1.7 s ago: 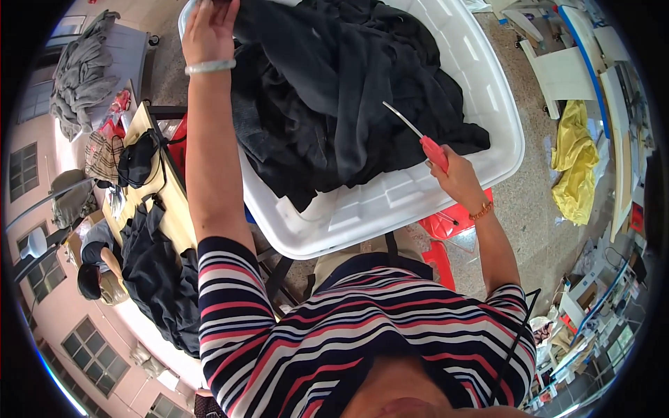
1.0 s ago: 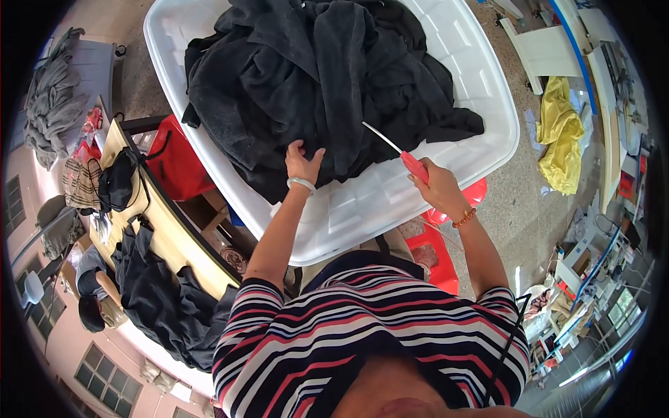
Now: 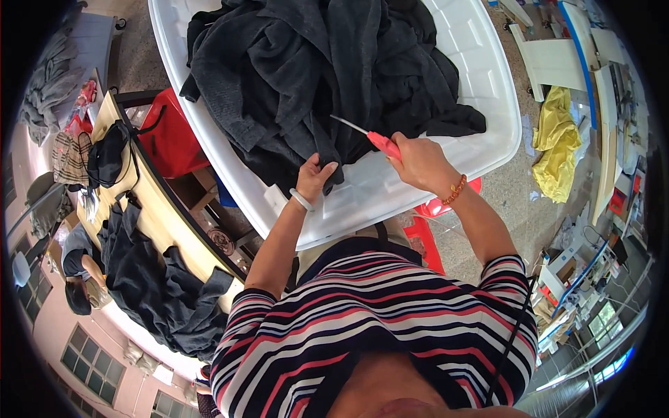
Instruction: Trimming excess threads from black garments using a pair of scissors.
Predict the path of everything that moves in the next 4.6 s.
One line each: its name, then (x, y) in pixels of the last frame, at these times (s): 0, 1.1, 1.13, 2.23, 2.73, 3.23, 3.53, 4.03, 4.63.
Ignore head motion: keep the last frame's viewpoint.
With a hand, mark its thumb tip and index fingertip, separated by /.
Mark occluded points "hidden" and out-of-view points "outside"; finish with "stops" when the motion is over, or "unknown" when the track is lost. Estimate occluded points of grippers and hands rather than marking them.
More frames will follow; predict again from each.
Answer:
red-handled tool with long metal tip: (377, 140) (335, 168) (332, 168) (311, 153) (270, 67) (308, 97) (317, 126) (303, 198) (306, 243)
black garment: (274, 89) (252, 126) (247, 127) (241, 104) (249, 87) (245, 105) (246, 111) (242, 123) (250, 148)
left hand: (334, 164)/(333, 159) (245, 251)/(242, 246) (244, 246)/(237, 240) (246, 146)/(233, 130) (243, 129)/(240, 124) (252, 110)/(244, 105) (243, 98)/(249, 99) (240, 192)/(237, 191) (262, 228)/(261, 217)
right hand: (392, 161)/(400, 151) (350, 185)/(355, 169) (348, 184)/(353, 168) (327, 170)/(335, 153) (285, 88)/(297, 73) (316, 117)/(330, 105) (327, 147)/(339, 132) (316, 213)/(321, 197) (323, 252)/(322, 237)

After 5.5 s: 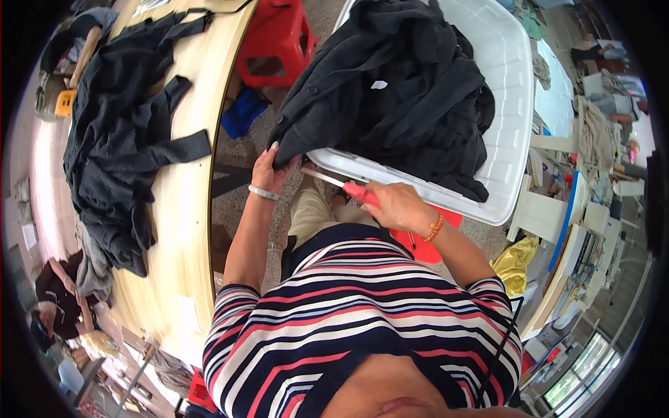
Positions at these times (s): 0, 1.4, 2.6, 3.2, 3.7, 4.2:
red-handled tool with long metal tip: (354, 190) (367, 188) (390, 128) (409, 117) (457, 169) (469, 153)
black garment: (345, 78) (324, 147) (116, 129) (109, 122) stops
black garment: hidden hidden (427, 67) (427, 67) (449, 78) (447, 57)
left hand: (275, 143)/(283, 142) (330, 153)/(335, 119) (106, 132)/(87, 141) (329, 72)/(331, 59) (429, 103)/(416, 77) (388, 24)/(392, 21)
right hand: (366, 208)/(373, 196) (356, 198)/(346, 185) (370, 143)/(380, 156) (401, 132)/(405, 155) (452, 172)/(447, 192) (461, 153)/(454, 166)

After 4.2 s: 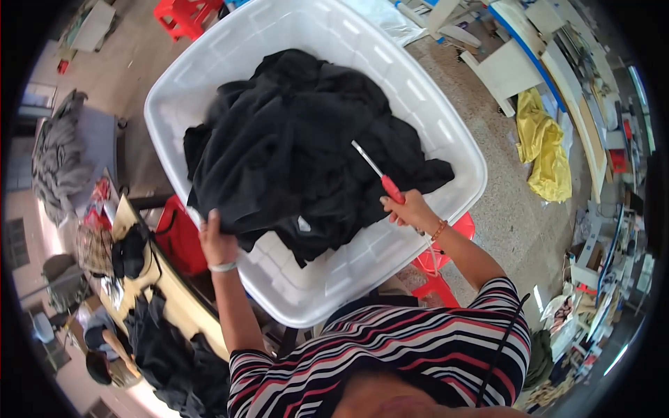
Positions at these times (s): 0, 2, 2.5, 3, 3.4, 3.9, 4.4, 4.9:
red-handled tool with long metal tip: (390, 186) (340, 186) (372, 191) (347, 248) (311, 361) (388, 262) (313, 280) (330, 327)
black garment: (272, 157) (247, 225) (224, 242) (235, 253) (242, 257) (271, 317) (269, 307) (262, 342)
left hand: (213, 214)/(213, 198) (232, 268)/(238, 260) (198, 288)/(191, 284) (227, 280)/(223, 273) (309, 261)/(268, 227) (240, 341)/(237, 292) (256, 329)/(240, 320) (247, 309)/(241, 301)
right hand: (383, 200)/(390, 213) (338, 206)/(344, 209) (369, 212)/(372, 213) (346, 273)/(351, 266) (323, 370)/(319, 361) (362, 287)/(366, 262) (327, 299)/(329, 284) (328, 349)/(346, 338)

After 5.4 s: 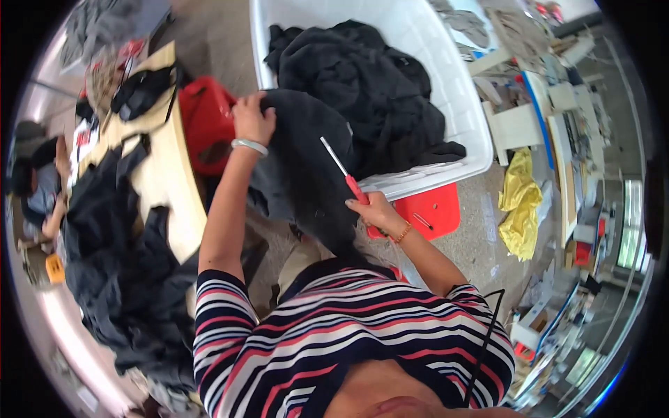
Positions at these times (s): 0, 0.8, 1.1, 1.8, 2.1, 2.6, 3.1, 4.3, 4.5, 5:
red-handled tool with long metal tip: (354, 186) (396, 190) (382, 191) (394, 235) (392, 248) (379, 256) (372, 238) (410, 188) (379, 175) (293, 194)
black garment: (303, 162) (301, 157) (302, 160) (297, 173) (298, 168) (293, 164) (293, 170) (285, 195) (128, 301) (155, 397)
left hand: (265, 110)/(262, 98) (325, 186)/(319, 165) (327, 185)/(321, 167) (328, 221)/(308, 221) (334, 239)/(330, 237) (308, 246)/(314, 240) (302, 253)/(303, 247) (250, 191)/(233, 183) (115, 331)/(97, 323) outside
right hand: (349, 204)/(358, 213) (403, 199)/(407, 184) (396, 201)/(397, 192) (408, 242)/(411, 233) (407, 253)/(407, 243) (396, 257)/(398, 251) (395, 244)/(393, 238) (409, 202)/(411, 200) (378, 191)/(381, 190) (297, 209)/(306, 207)

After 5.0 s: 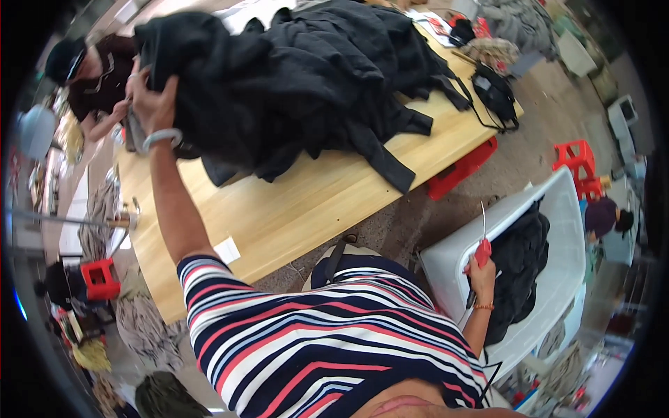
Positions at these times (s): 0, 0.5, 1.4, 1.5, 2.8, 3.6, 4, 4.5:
red-handled tool with long metal tip: (483, 250) (498, 295) (500, 341) (499, 341) (507, 301) (503, 300) (518, 294) (517, 295)
black garment: (219, 94) (321, 92) (463, 116) stops
black garment: (517, 261) (517, 261) (520, 263) (519, 263) (519, 260) (531, 252) (518, 238) (534, 251)
left hand: (176, 77)/(156, 69) (318, 97)/(305, 79) (507, 293)/(518, 287) (506, 296)/(518, 290) (509, 264)/(508, 263) (513, 261)/(527, 255) (527, 242)/(520, 239) (518, 275)/(517, 271)
right hand: (473, 256)/(472, 261) (487, 298)/(484, 302) (498, 340)/(493, 342) (498, 340)/(493, 342) (504, 309)/(503, 310) (498, 303)/(497, 307) (514, 299)/(513, 302) (513, 300)/(510, 302)

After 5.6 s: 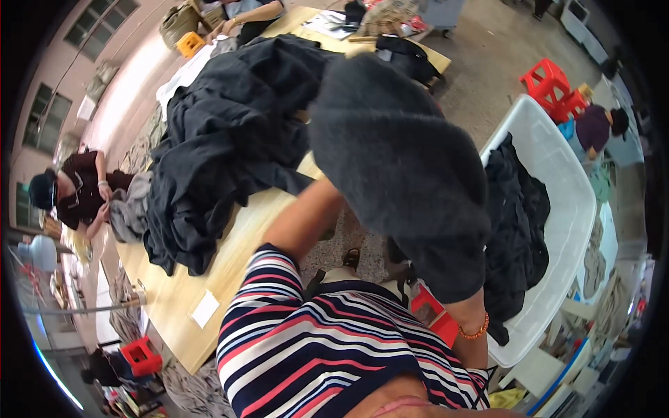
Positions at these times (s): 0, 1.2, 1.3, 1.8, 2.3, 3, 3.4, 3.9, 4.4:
red-handled tool with long metal tip: hidden (415, 241) (426, 238) (483, 273) (507, 305) (511, 275) (520, 221) (524, 214) (538, 207)
black garment: (402, 162) (251, 133) (225, 146) (226, 117) stops
black garment: hidden (499, 214) (499, 214) (499, 214) (503, 198) (497, 192) (492, 188) (491, 186) (497, 187)
left hand: (368, 129)/(350, 100) (237, 96)/(233, 78) (277, 107)/(263, 90) (400, 141)/(410, 121) (495, 189)/(506, 188) (495, 176)/(492, 174) (481, 181)/(481, 178) (479, 186)/(480, 181) (475, 205)/(476, 204)
right hand: (432, 285)/(428, 265) (407, 259)/(414, 253) (421, 257)/(428, 251) (476, 284)/(480, 280) (504, 308)/(505, 306) (509, 280)/(509, 277) (518, 233)/(519, 233) (523, 225)/(522, 226) (535, 221)/(533, 220)

